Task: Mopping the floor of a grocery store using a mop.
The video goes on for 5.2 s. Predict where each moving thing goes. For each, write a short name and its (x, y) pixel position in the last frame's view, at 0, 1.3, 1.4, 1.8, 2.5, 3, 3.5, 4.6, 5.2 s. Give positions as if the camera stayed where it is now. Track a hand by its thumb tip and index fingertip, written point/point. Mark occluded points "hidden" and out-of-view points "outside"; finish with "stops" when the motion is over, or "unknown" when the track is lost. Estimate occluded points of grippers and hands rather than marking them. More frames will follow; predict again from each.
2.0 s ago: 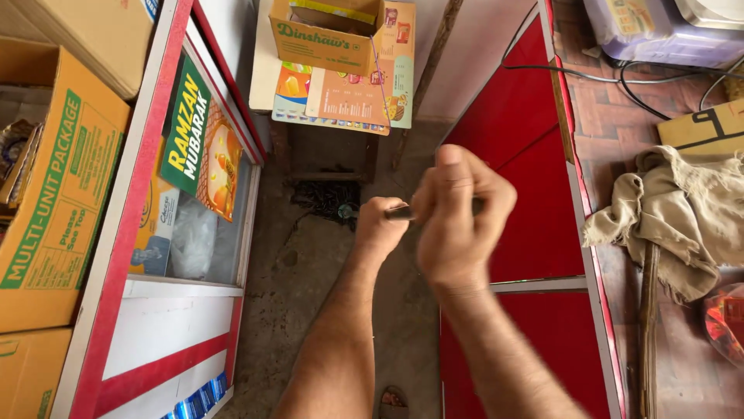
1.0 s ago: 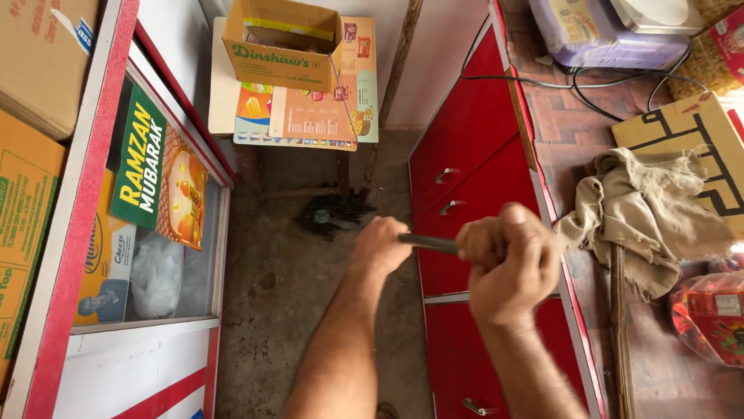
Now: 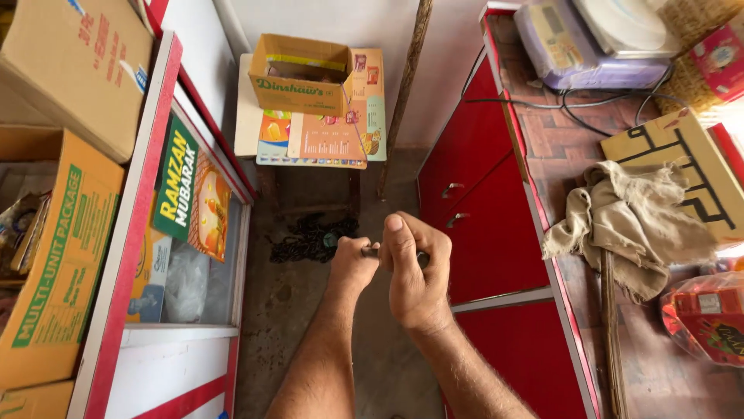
string mop with dark handle: (365, 250) (342, 227) (339, 214) (322, 201) (324, 193) (343, 195) (305, 173) (339, 200) (348, 203)
left hand: (382, 246)/(371, 264) (354, 225)/(347, 225) (351, 215)/(350, 213) (341, 196)/(334, 204) (334, 190)/(329, 200) (357, 199)/(350, 202) (319, 171)/(315, 176) (357, 200)/(350, 208) (367, 193)/(358, 208)
right hand: (398, 211)/(400, 256) (346, 208)/(345, 240) (347, 198)/(345, 234) (316, 205)/(329, 229) (360, 194)/(357, 221) (334, 219)/(339, 235) (295, 169)/(302, 188) (321, 203)/(319, 219) (393, 140)/(387, 207)

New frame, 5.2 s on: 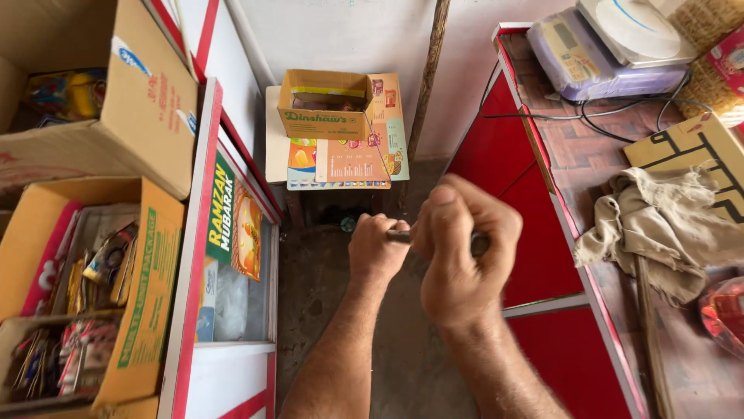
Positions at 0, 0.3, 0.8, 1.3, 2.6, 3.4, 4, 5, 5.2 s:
string mop with dark handle: (392, 235) (457, 252) (537, 275) (552, 237) (517, 199) (481, 55) (480, 24) outside outside
left hand: (401, 221)/(393, 235) (457, 231)/(446, 246) (531, 251)/(514, 286) (542, 225)/(529, 244) (511, 198)/(509, 206) (476, 80)/(472, 89) (477, 50)/(474, 58) (483, 13)/(473, 28) (486, 14)/(477, 36)
right hand: (447, 191)/(443, 245) (599, 179)/(584, 255) outside/(696, 229) outside/(723, 235) (558, 154)/(551, 193) outside/(510, 11) outside outside outside

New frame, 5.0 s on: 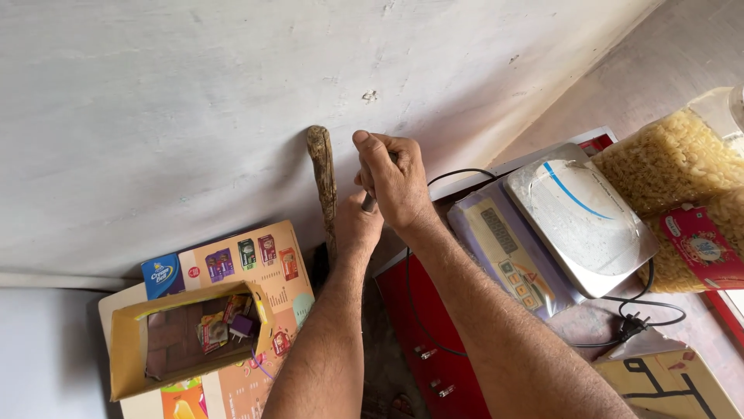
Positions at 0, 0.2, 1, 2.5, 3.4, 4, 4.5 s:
string mop with dark handle: (369, 204) (374, 187) (371, 142) (398, 153) (391, 316) outside outside
left hand: (384, 193)/(374, 206) (387, 182)/(382, 209) (398, 153)/(405, 167) (417, 155)/(409, 163) (399, 287)/(399, 308) outside outside
right hand: (361, 131)/(373, 176) (363, 108)/(375, 156) (343, 120)/(355, 149) (362, 78)/(371, 115) (368, 259)/(384, 312) outside outside

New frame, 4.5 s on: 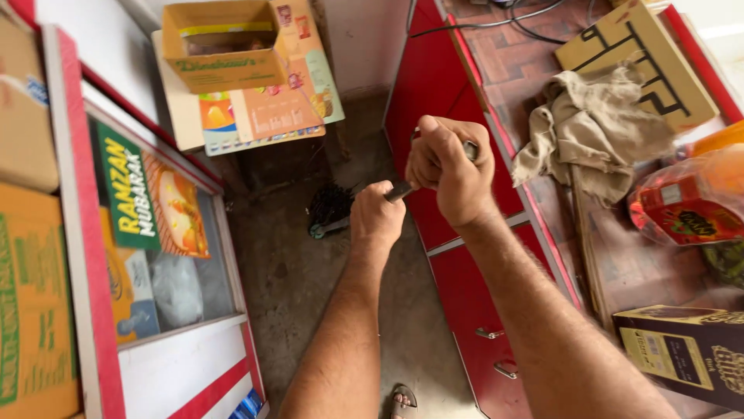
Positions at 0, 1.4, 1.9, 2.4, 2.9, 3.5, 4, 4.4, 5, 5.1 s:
string mop with dark handle: (394, 193) (384, 325) (476, 316) (463, 269) (473, 225) (520, 348) outside outside outside outside
left hand: (391, 189)/(390, 207) (388, 293)/(385, 297) (465, 285)/(462, 297) (472, 256)/(462, 252) (484, 212)/(470, 218) (520, 326)/(509, 327) (424, 372)/(423, 368) (388, 416)/outside outside outside
right hand: (426, 120)/(437, 164) (440, 288)/(454, 323) (576, 323)/(563, 366) (492, 305)/(497, 334) (531, 181)/(519, 223) (632, 333)/(611, 384) outside outside outside outside

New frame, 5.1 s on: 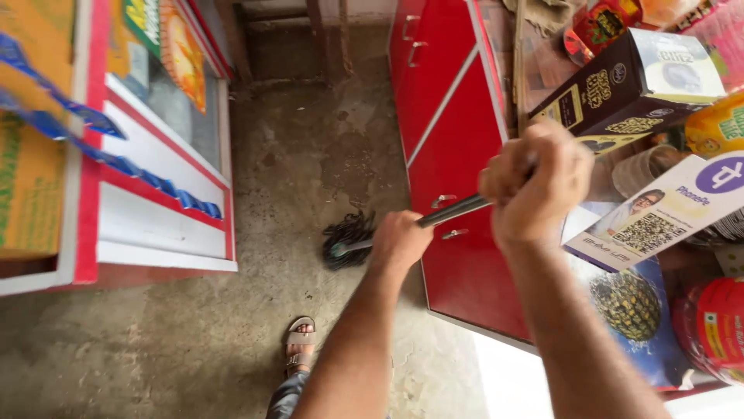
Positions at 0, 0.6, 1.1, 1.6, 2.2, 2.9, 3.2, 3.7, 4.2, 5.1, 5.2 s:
string mop with dark handle: (424, 221) (451, 287) (349, 292) (423, 266) (385, 311) (341, 326) (400, 321) (412, 360) (452, 355) outside outside
left hand: (428, 221)/(424, 232) (460, 271)/(454, 270) (358, 256)/(364, 270) (436, 262)/(429, 263) (386, 274)/(384, 283) (354, 288)/(347, 297) (422, 280)/(416, 290) (397, 320)/(396, 329) (457, 312)/(450, 307) (480, 356)/(475, 360) (484, 360)/(481, 364)
right hand: (545, 126)/(531, 166) (495, 297)/(500, 331) (313, 309)/(326, 326) (458, 330)/(457, 350) (465, 330)/(464, 375) (386, 320)/(389, 364) (467, 412)/outside (504, 333)/(507, 371) outside outside outside

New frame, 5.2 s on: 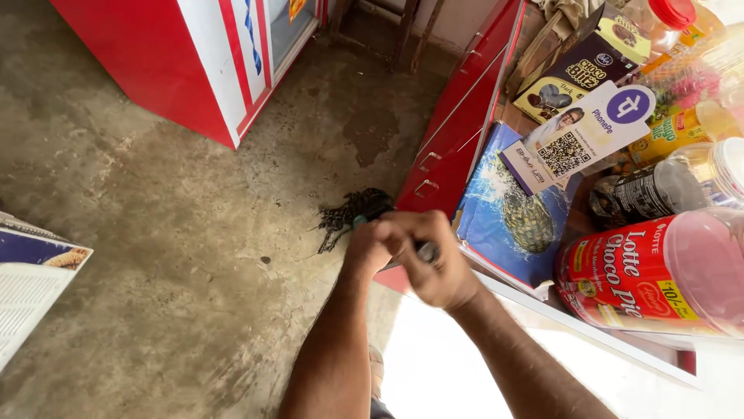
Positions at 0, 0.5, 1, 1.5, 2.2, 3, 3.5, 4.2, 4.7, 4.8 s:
string mop with dark handle: (363, 221) (321, 283) (405, 249) (205, 398) (254, 417) outside outside outside outside outside
left hand: (398, 237)/(394, 245) (332, 280)/(324, 294) (411, 241)/(410, 243) (226, 374)/(229, 371) (275, 353)/(277, 348) outside outside outside outside outside
right hand: (387, 234)/(383, 234) (337, 191)/(370, 230) (426, 219)/(448, 257) (187, 356)/(168, 379) outside outside outside outside outside outside

